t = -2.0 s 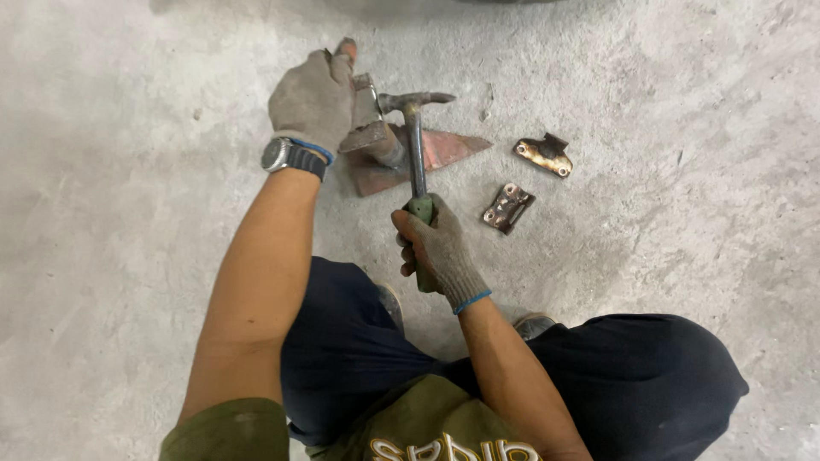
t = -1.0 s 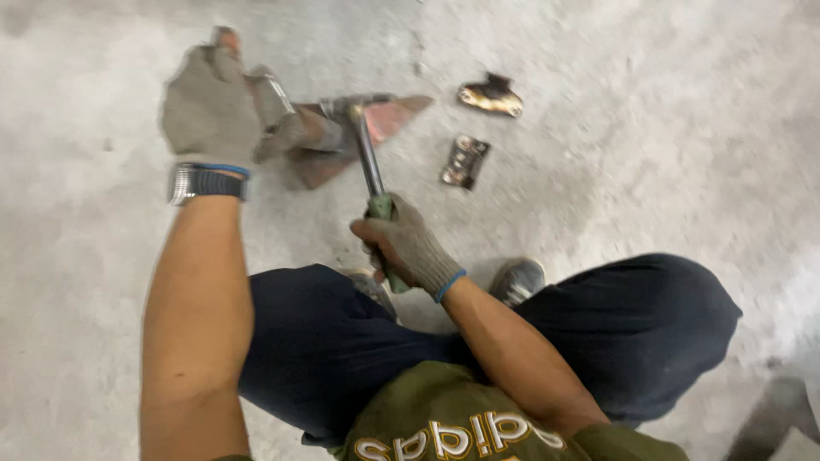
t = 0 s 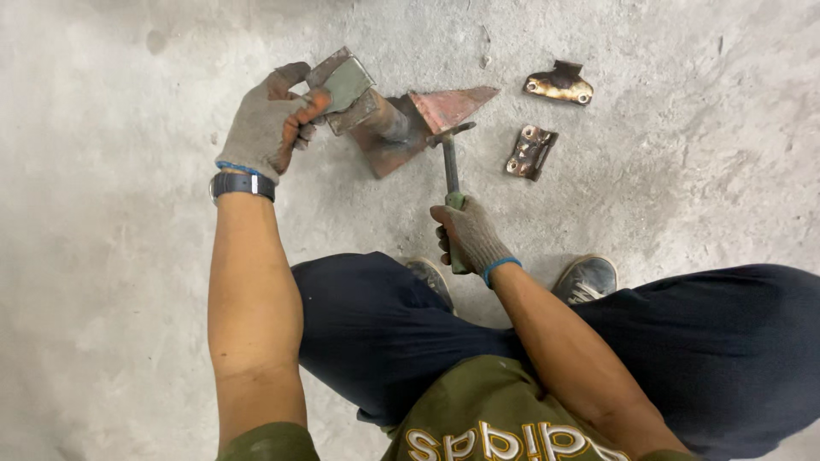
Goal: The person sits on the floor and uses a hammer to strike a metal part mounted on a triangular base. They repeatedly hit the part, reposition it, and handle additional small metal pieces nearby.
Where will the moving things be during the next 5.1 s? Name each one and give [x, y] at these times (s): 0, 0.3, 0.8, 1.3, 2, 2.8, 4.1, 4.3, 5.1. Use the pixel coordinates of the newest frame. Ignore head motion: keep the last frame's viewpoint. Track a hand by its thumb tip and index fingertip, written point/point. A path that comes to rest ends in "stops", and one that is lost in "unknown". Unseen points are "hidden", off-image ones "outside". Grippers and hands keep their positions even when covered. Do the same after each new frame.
hammer with green grip: [452, 187] [446, 190] [448, 198] [444, 200] [452, 195] [451, 194] [438, 111] [625, 63] [538, 145]
small bent grey metal plate: [343, 85] [347, 86] [348, 87] [347, 87] [354, 82] [357, 81] [363, 76] [371, 78] [342, 85]
left hand: [326, 95]/[304, 70] [332, 99]/[301, 68] [326, 104]/[297, 64] [329, 104]/[300, 66] [306, 18]/[293, 49] [322, 16]/[305, 54] [316, 40]/[325, 66] [325, 45]/[331, 72] [308, 23]/[289, 55]
right hand: [431, 212]/[443, 213] [428, 216]/[439, 216] [427, 219]/[439, 219] [425, 221]/[437, 221] [434, 217]/[445, 217] [432, 217]/[444, 216] [444, 161]/[457, 136] [457, 108]/[471, 75] [499, 189]/[512, 188]

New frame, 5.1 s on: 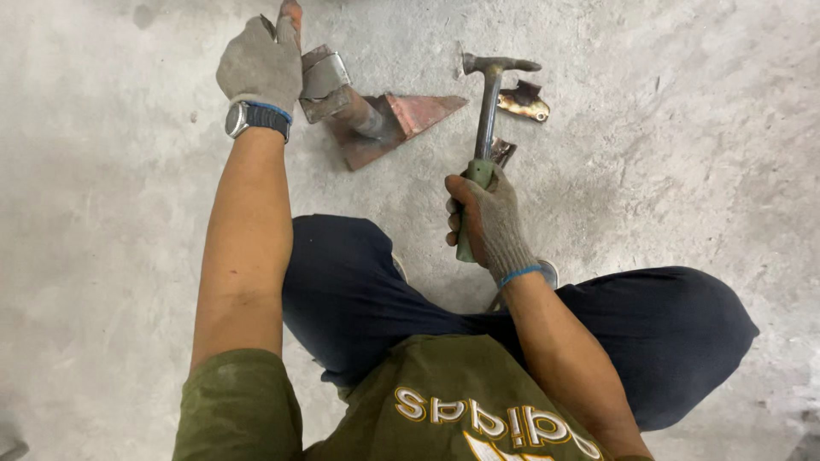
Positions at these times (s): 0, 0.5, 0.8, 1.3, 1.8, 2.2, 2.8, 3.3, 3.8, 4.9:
hammer with green grip: [484, 146] [466, 154] [460, 156] [418, 136] [409, 129] [400, 130] [398, 133] [420, 99] [449, 126] [459, 131]
small bent grey metal plate: [323, 76] [330, 72] [334, 71] [336, 67] [334, 75] [336, 75] [333, 78] [333, 78] [333, 76] [341, 89]
left hand: [296, 16]/[277, 43] [297, 24]/[289, 50] [307, 25]/[297, 57] [304, 19]/[298, 57] [299, 27]/[299, 63] [305, 29]/[301, 66] [300, 32]/[300, 63] [302, 29]/[298, 60] [304, 37]/[302, 64] [311, 36]/[306, 68]
right hand: [449, 180]/[461, 182] [434, 185]/[445, 188] [430, 185]/[442, 188] [407, 178]/[428, 171] [394, 168]/[416, 161] [390, 171]/[412, 162] [388, 174]/[408, 167] [402, 152]/[418, 141] [418, 171]/[431, 170] [430, 173]/[449, 171]

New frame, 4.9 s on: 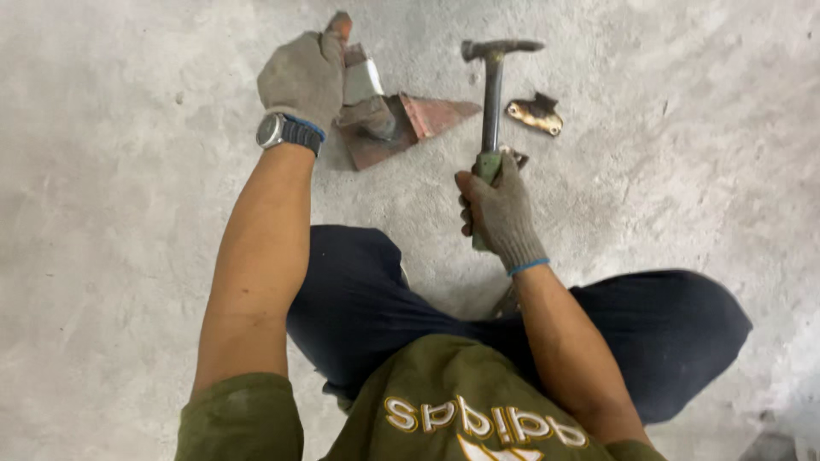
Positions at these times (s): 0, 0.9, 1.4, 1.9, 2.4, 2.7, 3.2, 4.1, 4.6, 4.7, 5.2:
hammer with green grip: [491, 136] [430, 138] [478, 110] [474, 157] [431, 125] [424, 118] [448, 139] [536, 75] [476, 123] [497, 137] [494, 148]
small bent grey metal plate: [361, 81] [358, 65] [358, 47] [355, 67] [359, 69] [356, 63] [354, 55] [362, 55] [354, 50] [351, 66] [346, 60]
left hand: [335, 20]/[322, 54] [335, 8]/[319, 54] [323, 15]/[317, 41] [334, 11]/[319, 54] [331, 19]/[320, 47] [330, 10]/[320, 41] [331, 7]/[323, 8] [326, 7]/[319, 36] [320, 9]/[309, 36] [318, 2]/[293, 14] [321, 41]/[325, 43]
right hand: [458, 179]/[475, 176] [425, 179]/[446, 165] [423, 164]/[443, 142] [446, 193]/[463, 190] [425, 177]/[451, 159] [420, 170]/[442, 153] [434, 174]/[450, 168] [471, 143]/[501, 123] [453, 182]/[469, 178] [464, 171]/[482, 169] [461, 174]/[472, 179]

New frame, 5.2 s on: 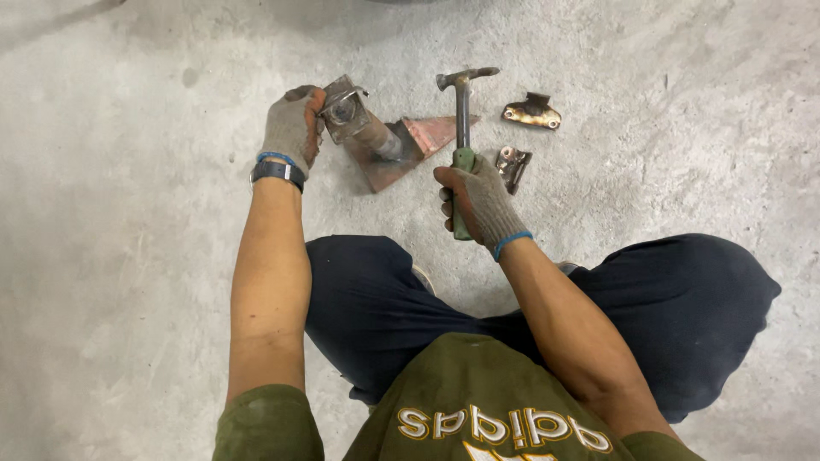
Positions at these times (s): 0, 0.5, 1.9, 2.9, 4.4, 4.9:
hammer with green grip: [463, 143] [433, 145] [476, 120] [444, 124] [520, 94] [502, 116]
small bent grey metal plate: [341, 100] [345, 102] [351, 100] hidden [357, 105] [361, 112]
left hand: [318, 88]/[323, 90] [311, 84]/[281, 69] [322, 62]/[319, 67] unknown
right hand: [437, 170]/[449, 175] [419, 189]/[436, 183] [451, 167]/[468, 161] [437, 172]/[450, 169] [482, 130]/[489, 133] [472, 135]/[475, 142]

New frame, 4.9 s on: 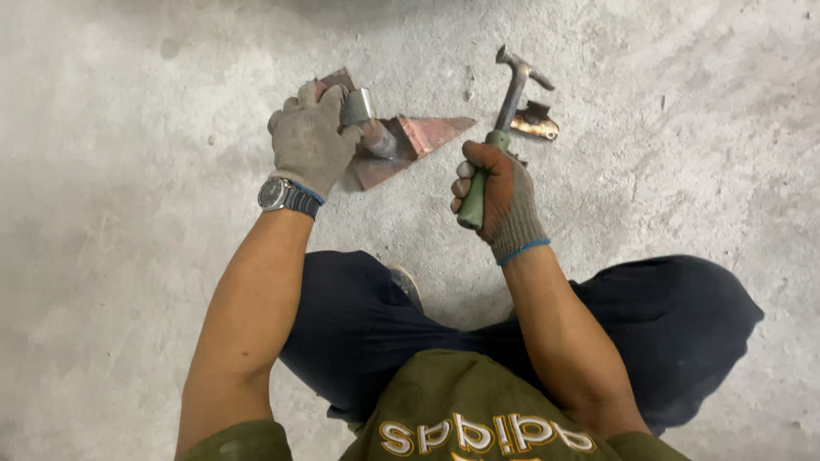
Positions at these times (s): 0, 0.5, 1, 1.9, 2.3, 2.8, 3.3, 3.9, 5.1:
hammer with green grip: [504, 125] [508, 115] [490, 123] [373, 123] [365, 107] [372, 135] [387, 130] [434, 149] [413, 164]
small bent grey metal plate: [356, 106] [307, 75] [273, 58] [322, 86] [322, 82] [316, 82] [288, 77] [334, 91] [356, 93]
left hand: [358, 130]/[334, 88] [296, 70]/[306, 65] [290, 74]/[279, 42] [318, 92]/[323, 81] [325, 86]/[327, 87] [317, 79]/[324, 82] [296, 81]/[291, 63] [343, 134]/[306, 78] [336, 53]/[324, 68]
right hand: [471, 142]/[473, 149] [476, 140]/[480, 148] [461, 147]/[465, 152] [383, 181]/[401, 132] [377, 170]/[395, 141] [388, 172]/[396, 136] [373, 191]/[394, 164] [411, 198]/[430, 187] [397, 206]/[409, 195]

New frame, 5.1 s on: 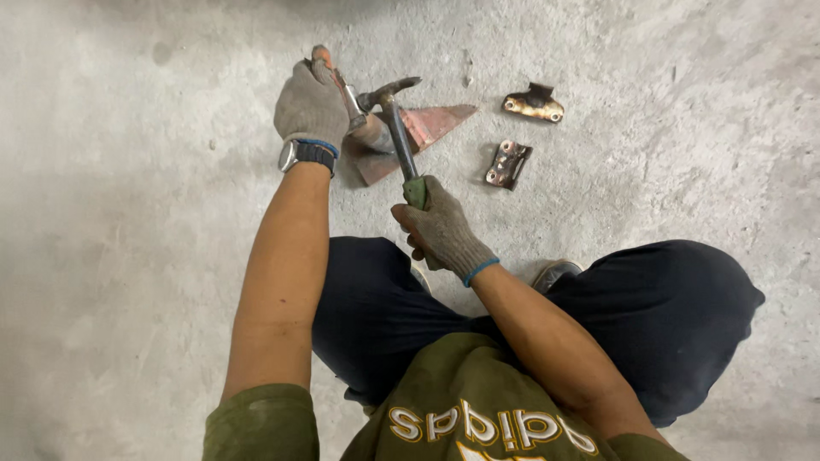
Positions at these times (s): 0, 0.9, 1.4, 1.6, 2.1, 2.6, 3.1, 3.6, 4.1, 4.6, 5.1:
hammer with green grip: [409, 169] [473, 135] [450, 141] [420, 146] [458, 141] [434, 139] [367, 125] [341, 125] [377, 137] [365, 156] [352, 128]
small bent grey metal plate: [347, 99] [338, 99] [334, 97] [334, 92] [307, 90] [339, 116] [288, 135] [271, 129] [275, 123] [289, 146] [300, 142]
rusty anvil stand with triangular base: [379, 137] [379, 137] [379, 137] [379, 137] [379, 137] [379, 137] [362, 159] [362, 144] [344, 154] [328, 164] [331, 160]
left hand: [324, 61]/[313, 76] [319, 62]/[307, 70] [317, 66]/[308, 73] [322, 61]/[317, 74] [287, 61]/[299, 92] [317, 100]/[309, 105] [268, 106]/[297, 141] [247, 101]/[273, 140] [247, 89]/[244, 108] [281, 108]/[257, 96] [284, 93]/[271, 82]
right hand: [396, 214]/[408, 201] [441, 172]/[454, 167] [429, 180]/[436, 174] [413, 186]/[420, 179] [430, 180]/[441, 174] [403, 164]/[408, 155] [333, 135]/[332, 130] [317, 167]/[325, 141] [343, 166]/[356, 144] [322, 179]/[346, 154] [314, 144]/[337, 120]

